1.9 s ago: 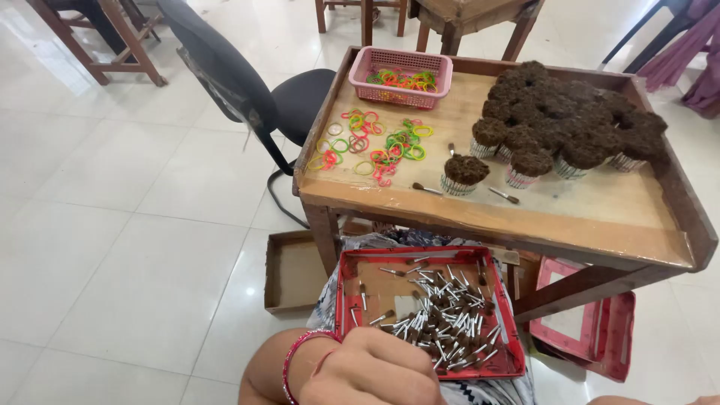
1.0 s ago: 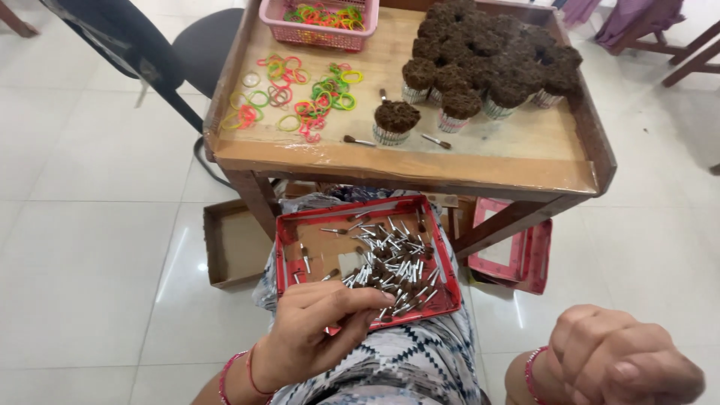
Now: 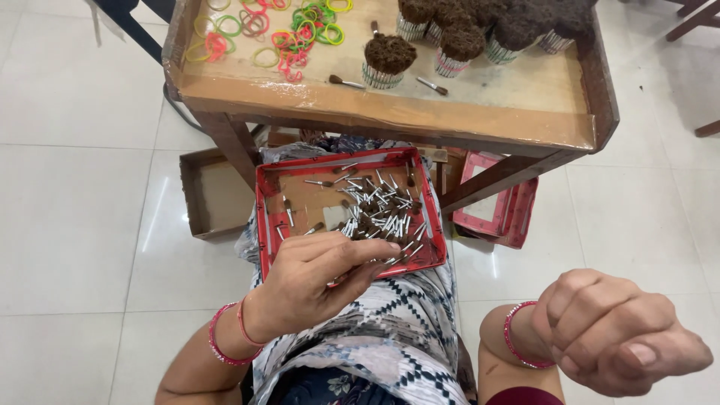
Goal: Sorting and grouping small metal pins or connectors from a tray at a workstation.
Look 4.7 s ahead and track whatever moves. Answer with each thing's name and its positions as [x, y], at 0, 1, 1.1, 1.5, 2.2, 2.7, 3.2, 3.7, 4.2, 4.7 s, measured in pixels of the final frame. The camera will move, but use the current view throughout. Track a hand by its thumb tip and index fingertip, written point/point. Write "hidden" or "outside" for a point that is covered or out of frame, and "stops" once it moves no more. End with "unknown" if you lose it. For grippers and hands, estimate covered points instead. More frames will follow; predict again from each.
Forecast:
left hand: [380, 267]/[390, 248] [376, 268]/[388, 252] [378, 268]/[387, 252] [387, 272]/[394, 257] [384, 270]/[391, 255] [386, 268]/[394, 255] [390, 279]/[397, 267] [394, 278]/[402, 268] [386, 282]/[396, 269] [406, 269]/[414, 257]
right hand: [633, 352]/[634, 350] [593, 339]/[607, 328] [586, 331]/[601, 324] [567, 331]/[587, 312] [555, 326]/[573, 313] [546, 325]/[562, 308] [541, 329]/[550, 306] [525, 264]/[525, 282] [574, 239]/[575, 252] [537, 239]/[542, 242]

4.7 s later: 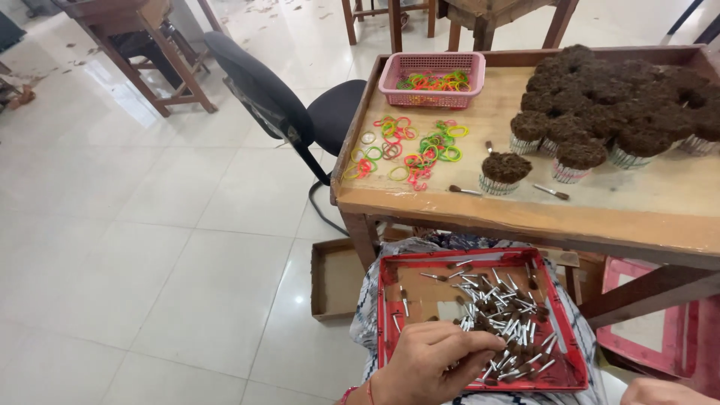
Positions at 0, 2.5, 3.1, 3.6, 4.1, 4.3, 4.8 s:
small brush head with metal ferrule: [465, 190] [465, 190] [465, 190] [465, 190] [471, 199] [535, 257] [556, 308]
left hand: [487, 356]/[493, 343] [492, 353]/[501, 336] [491, 355]/[500, 336] [473, 284]/[477, 270] [457, 210]/[458, 203] [499, 273]/[506, 261] [517, 271]/[517, 261]
right hand: [698, 385]/[711, 392] outside outside outside [570, 359]/[568, 344] [548, 322]/[554, 295] [538, 315]/[518, 303]

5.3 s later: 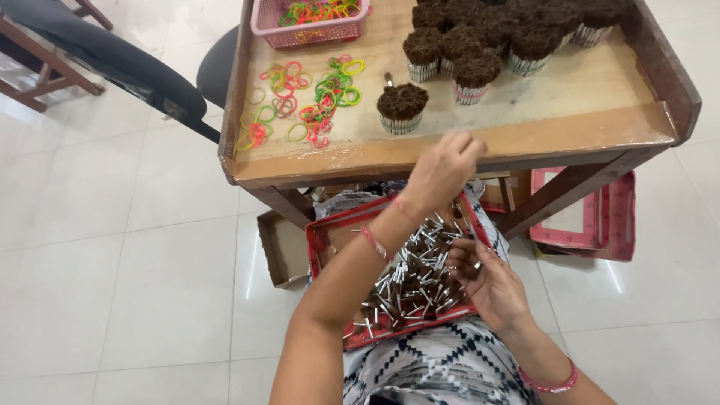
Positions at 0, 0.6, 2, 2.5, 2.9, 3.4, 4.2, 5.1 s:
round bundle of brown brush heads: [402, 108] [403, 107] [434, 93] stops
loose bunch of small brush heads: hidden [463, 266] [459, 282] [449, 265] [425, 277] [432, 279] [436, 281] [445, 275]
left hand: [474, 164]/[480, 155] [412, 136]/[387, 90] [390, 85]/[401, 70] [438, 276]/[441, 250] [423, 298]/[418, 265] [347, 262]/[342, 249] [419, 265]/[421, 254] [402, 237]/[406, 218]
right hand: [483, 245]/[459, 243] [467, 257]/[456, 257] [455, 275]/[436, 284] [457, 254]/[432, 251] [440, 273]/[424, 272] [434, 266]/[426, 279] [440, 263]/[428, 267] [444, 269]/[433, 272]

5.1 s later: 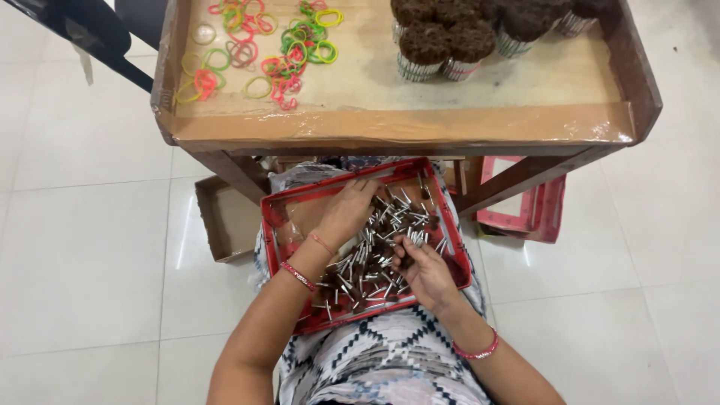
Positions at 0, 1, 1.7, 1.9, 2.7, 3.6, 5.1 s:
loose bunch of small brush heads: [409, 246] [401, 242] [418, 248] [418, 243] [428, 241] [417, 241] [409, 245]
left hand: [369, 206]/[375, 186] [381, 258]/[387, 244] [389, 203]/[390, 194] [403, 244]/[410, 235] [386, 225]/[392, 215] [384, 225]/[383, 214] [395, 258]/[401, 243]
right hand: [409, 240]/[398, 243] [401, 240]/[391, 237] [418, 240]/[403, 240] [418, 238]/[407, 234] [427, 233]/[414, 235] [422, 231]/[411, 235] [414, 237]/[400, 241]

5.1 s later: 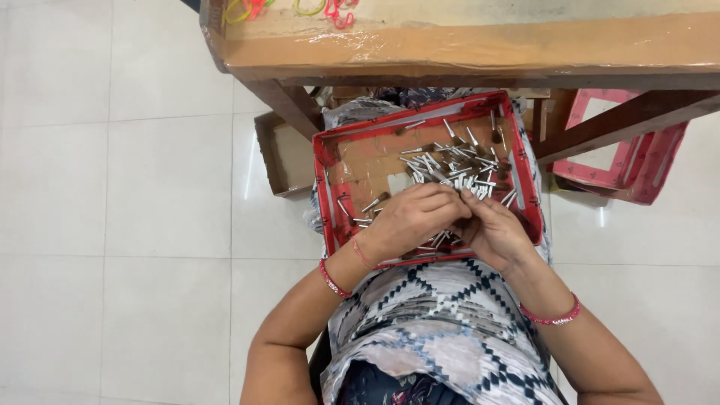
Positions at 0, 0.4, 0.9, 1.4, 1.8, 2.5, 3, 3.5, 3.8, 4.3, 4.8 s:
loose bunch of small brush heads: [468, 202] [475, 202] [462, 204] [469, 210] [444, 213] [439, 218] [456, 212] [440, 211] [438, 211] [446, 216] [444, 214]
left hand: [452, 217]/[461, 200] [420, 218]/[425, 207] [422, 213]/[417, 200] [411, 221]/[392, 204] [424, 220]/[416, 210] [430, 205]/[431, 188] [375, 201]/[378, 189] [378, 211]/[375, 202] [401, 213]/[389, 207] [408, 214]/[402, 205] [416, 213]/[422, 205]
right hand: [473, 193]/[456, 197] [473, 196]/[467, 203] [454, 199]/[447, 206] [467, 203]/[458, 209] [446, 208]/[432, 206] [437, 213]/[428, 213] [446, 204]/[436, 209] [433, 205]/[422, 204] [432, 205]/[425, 207] [442, 212]/[430, 208] [441, 208]/[426, 207]

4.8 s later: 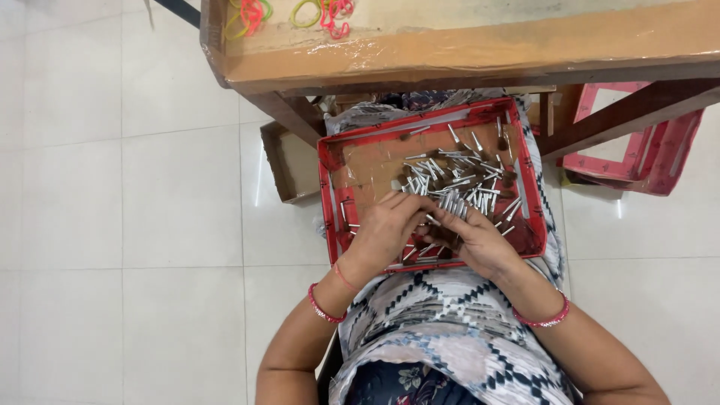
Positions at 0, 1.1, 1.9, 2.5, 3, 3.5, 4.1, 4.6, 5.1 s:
loose bunch of small brush heads: [449, 214] [478, 204] [472, 206] [470, 212] [470, 209] [439, 213] stops
left hand: [421, 213]/[427, 205] [415, 205]/[408, 195] [449, 207]/[441, 196] [440, 212]/[436, 200] [361, 228]/[366, 213] [382, 239]/[383, 228] [388, 207]/[388, 197] [403, 219]/[403, 209] [398, 210]/[393, 202]
right hand: [446, 208]/[432, 207] [472, 200]/[461, 195] [470, 200]/[459, 195] [469, 208]/[461, 201] [457, 203]/[452, 205] [426, 208]/[419, 207] [434, 210]/[427, 207] stops

